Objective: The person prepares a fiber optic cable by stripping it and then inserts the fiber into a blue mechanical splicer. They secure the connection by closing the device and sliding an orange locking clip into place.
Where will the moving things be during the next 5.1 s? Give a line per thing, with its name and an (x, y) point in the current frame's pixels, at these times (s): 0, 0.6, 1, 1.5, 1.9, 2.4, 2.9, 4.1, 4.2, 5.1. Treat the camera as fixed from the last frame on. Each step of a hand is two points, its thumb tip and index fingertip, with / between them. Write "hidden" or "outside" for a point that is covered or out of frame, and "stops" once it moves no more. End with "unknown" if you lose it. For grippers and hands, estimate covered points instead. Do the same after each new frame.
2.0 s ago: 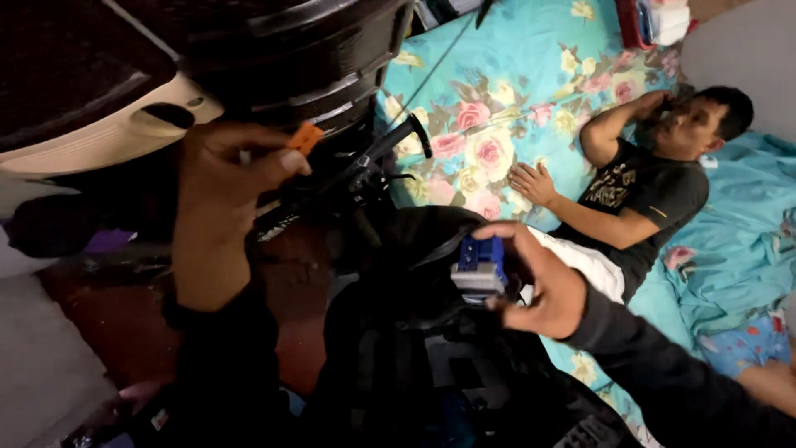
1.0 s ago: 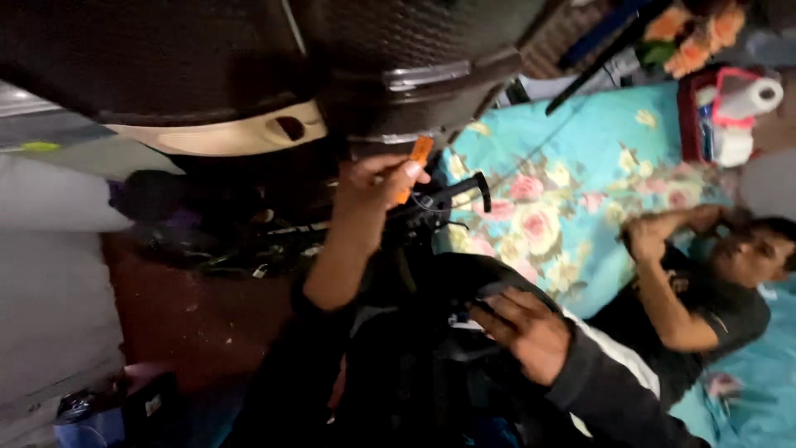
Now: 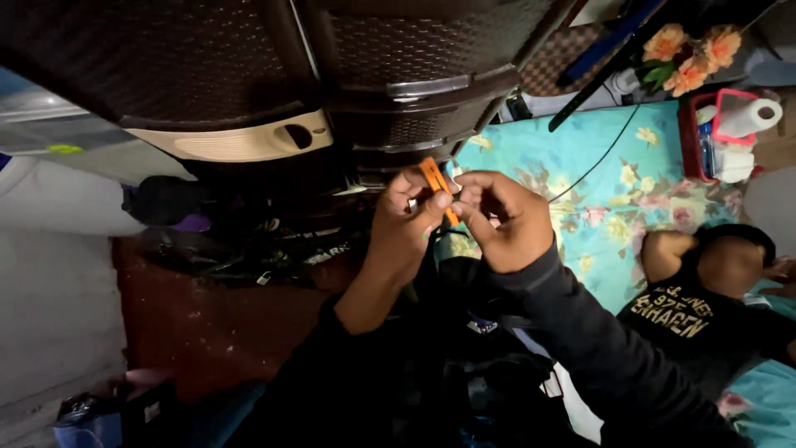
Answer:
orange fiber length guide: (439, 190) (454, 230) (532, 285) (514, 321) (512, 307) stops
black fiber optic cable: (582, 178) (642, 179) (686, 219) (653, 231) (654, 230) (640, 218) (590, 173) (593, 164) (597, 165) (625, 162)
green fiber connector: hidden hidden hidden hidden hidden (438, 242) (451, 225) (484, 227) (477, 224) (422, 187)
left hand: (446, 195)/(443, 187) (490, 232)/(494, 226) (570, 298)/(562, 285) (529, 324)/(527, 306) (504, 276)/(531, 264) (447, 243)/(459, 199) (457, 225)/(439, 192) (471, 228)/(475, 219) (464, 227)/(468, 219) (409, 180)/(420, 168)
right hand: (456, 208)/(461, 184) (620, 179)/(624, 178) (642, 250)/(636, 246) (543, 304)/(556, 257) (552, 317)/(552, 267) (538, 316)/(529, 258) (480, 243)/(483, 211) (502, 231)/(500, 220) (510, 230)/(505, 220) (512, 206)/(520, 198)

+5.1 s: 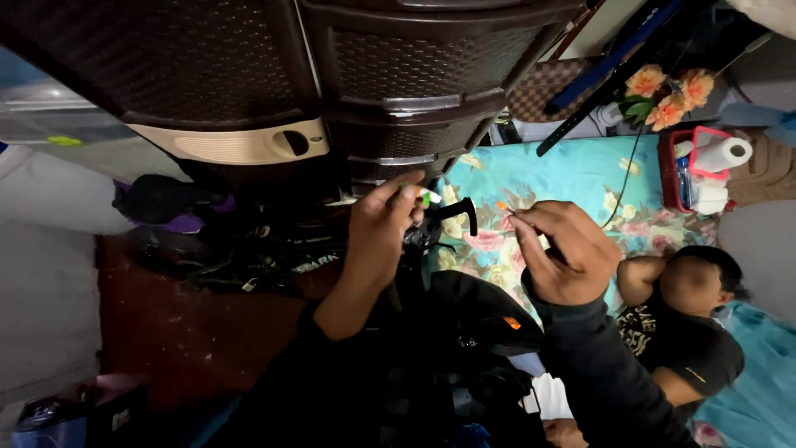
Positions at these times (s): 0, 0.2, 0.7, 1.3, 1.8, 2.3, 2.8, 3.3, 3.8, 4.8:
black fiber optic cable: (623, 187) (546, 226) (557, 162) (540, 228) (534, 220) (545, 215) (646, 199) stops
green fiber connector: (425, 197) (415, 178) (421, 171) (437, 171) (450, 177) (449, 169) (470, 180) (479, 186) (477, 191) (478, 193)
left hand: (414, 189)/(424, 179) (410, 171)/(418, 172) (408, 167)/(412, 164) (428, 168)/(434, 162) (438, 169)/(443, 167) (449, 166)/(449, 168) (471, 177)/(468, 175) (480, 186)/(477, 180) stops
right hand: (513, 221)/(522, 213) (521, 209)/(526, 208) (515, 204)/(521, 205) (507, 210)/(510, 207) (515, 216)/(522, 211) (520, 205)/(525, 201) (529, 222)/(538, 219) (527, 223)/(537, 221) (523, 224)/(532, 223) (520, 222)/(527, 223)

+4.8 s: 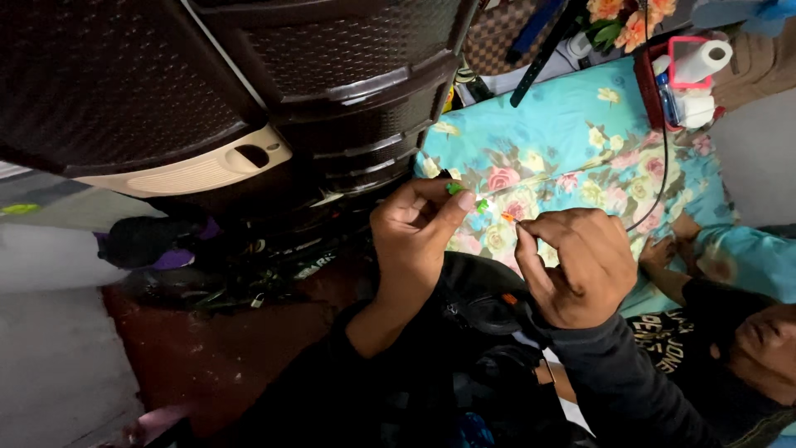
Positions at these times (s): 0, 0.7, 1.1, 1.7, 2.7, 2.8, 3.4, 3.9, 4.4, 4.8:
black fiber optic cable: (663, 180) (659, 180) (657, 179) (653, 178) (652, 174) stops
left hand: (467, 196)/(462, 189) (471, 198)/(466, 193) (470, 200)/(466, 193) (470, 201)/(467, 193) (470, 201)/(466, 194) (470, 201)/(466, 193) (471, 202)/(466, 193) (468, 203)/(465, 195) (473, 211)/(479, 204) (475, 212)/(472, 184)
right hand: (521, 224)/(529, 226) (519, 222)/(527, 226) (515, 223)/(525, 226) (511, 222)/(524, 223) (510, 223)/(522, 222) (509, 224)/(520, 223) (509, 224)/(517, 221) (508, 224)/(516, 219) (504, 225)/(513, 218) (498, 228)/(508, 223)

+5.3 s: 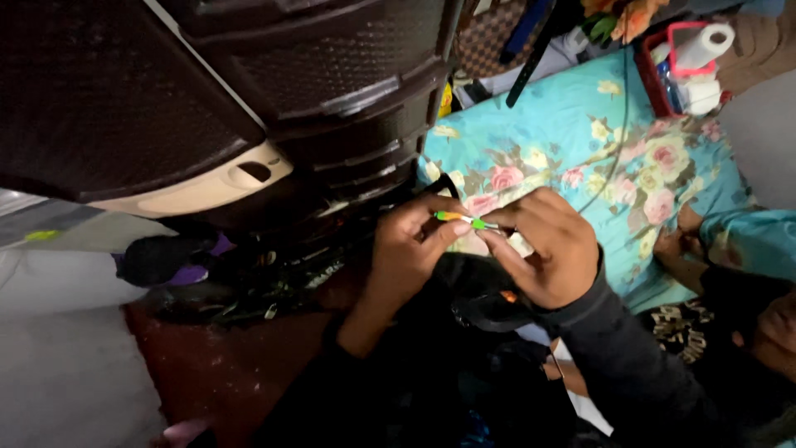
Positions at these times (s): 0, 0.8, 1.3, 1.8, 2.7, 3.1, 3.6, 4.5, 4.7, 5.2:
black fiber optic cable: (617, 156) (637, 202) (661, 184) (640, 190) (610, 204) (626, 174) (591, 165) (646, 158) (632, 144) (633, 179)
green fiber connector: (461, 220) (570, 245) (569, 266) (599, 268) (591, 271) (604, 248) (527, 217) (534, 238) (549, 226) (499, 218)
gray optical power meter: hidden (545, 337) (545, 337) (545, 341) (547, 350) (545, 289) (437, 239) (441, 251) (439, 239) (452, 244)
left hand: (465, 224)/(462, 211) (503, 328)/(505, 325) (499, 316)/(495, 308) (542, 352)/(534, 340) (491, 359)/(520, 319) (511, 267)/(523, 237) (396, 175)/(460, 173) (412, 182)/(468, 198) (410, 177)/(429, 168) (474, 235)/(468, 211)
right hand: (486, 231)/(495, 216) (585, 260)/(591, 250) (582, 277)/(589, 265) (593, 287)/(607, 266) (564, 314)/(579, 286) (589, 288)/(588, 277) (539, 230)/(543, 212) (552, 246)/(548, 234) (555, 240)/(552, 225) (521, 223)/(522, 201)

